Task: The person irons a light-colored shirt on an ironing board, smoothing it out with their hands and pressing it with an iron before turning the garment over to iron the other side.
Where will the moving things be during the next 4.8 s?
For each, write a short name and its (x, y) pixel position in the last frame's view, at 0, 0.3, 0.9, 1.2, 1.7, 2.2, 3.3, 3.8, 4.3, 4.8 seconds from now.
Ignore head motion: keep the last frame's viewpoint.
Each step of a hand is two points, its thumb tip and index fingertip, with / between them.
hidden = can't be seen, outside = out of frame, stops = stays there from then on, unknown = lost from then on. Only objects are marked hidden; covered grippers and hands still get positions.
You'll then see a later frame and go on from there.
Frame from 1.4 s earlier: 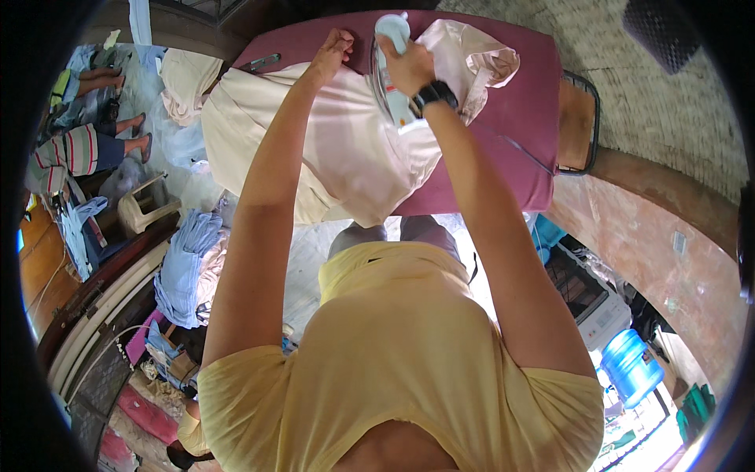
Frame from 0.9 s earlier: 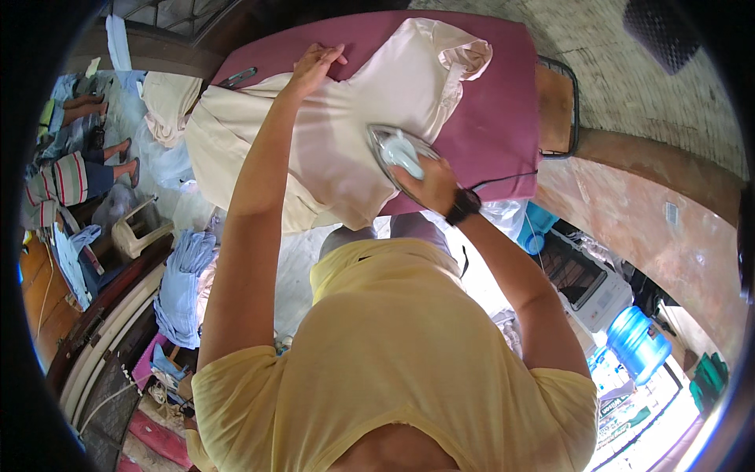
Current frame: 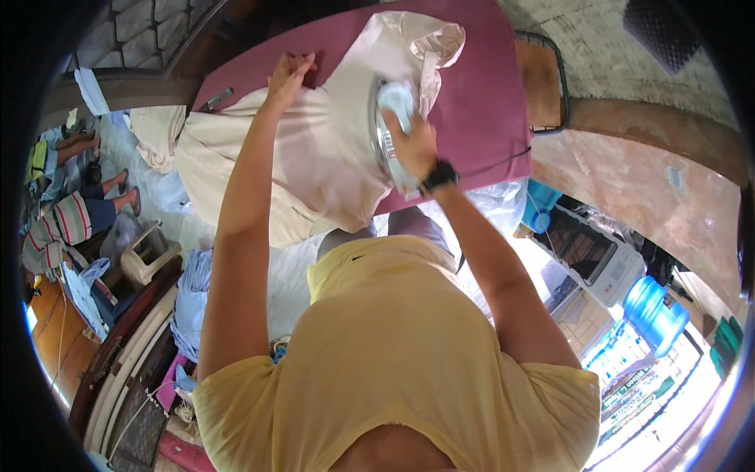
white and light blue clothes iron: (396, 135) (397, 79) (385, 98) (374, 58) (339, 75) (387, 93) (548, 95) (551, 104) stops
pale cream shirt: (328, 147) (328, 147) (328, 147) (328, 147) (328, 147) (328, 147) (311, 136) (264, 166) (248, 267) (328, 147)
left hand: (312, 57)/(313, 70) (313, 55)/(315, 69) (314, 59)/(315, 72) (310, 58)/(310, 64) (294, 49)/(298, 57) (301, 49)/(303, 60) (280, 71)/(271, 74) (241, 82)/(241, 76) (68, 259)/(68, 239) (202, 177)/(203, 170)
right hand: (384, 108)/(396, 113) (394, 48)/(402, 70) (382, 62)/(389, 79) (358, 26)/(374, 49) (317, 55)/(341, 69) (378, 69)/(399, 78) (547, 65)/(564, 78) (328, 207)/(334, 190) (547, 109)/(540, 59) (382, 103)/(394, 84)

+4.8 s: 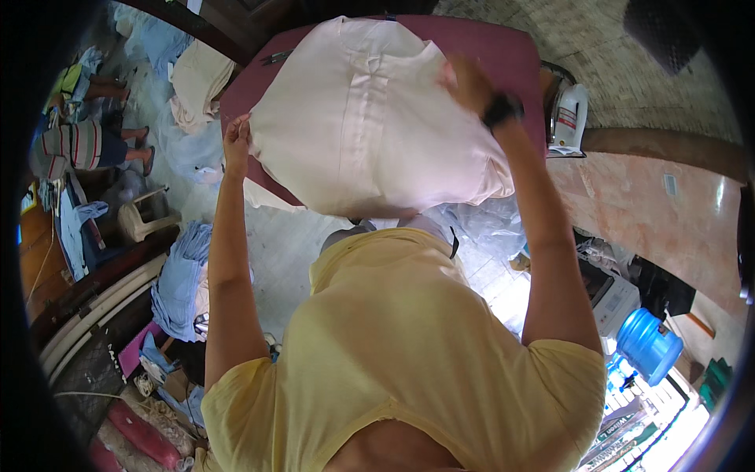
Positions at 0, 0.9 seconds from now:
right hand: (436, 86)/(447, 74) (449, 193)/(450, 193)

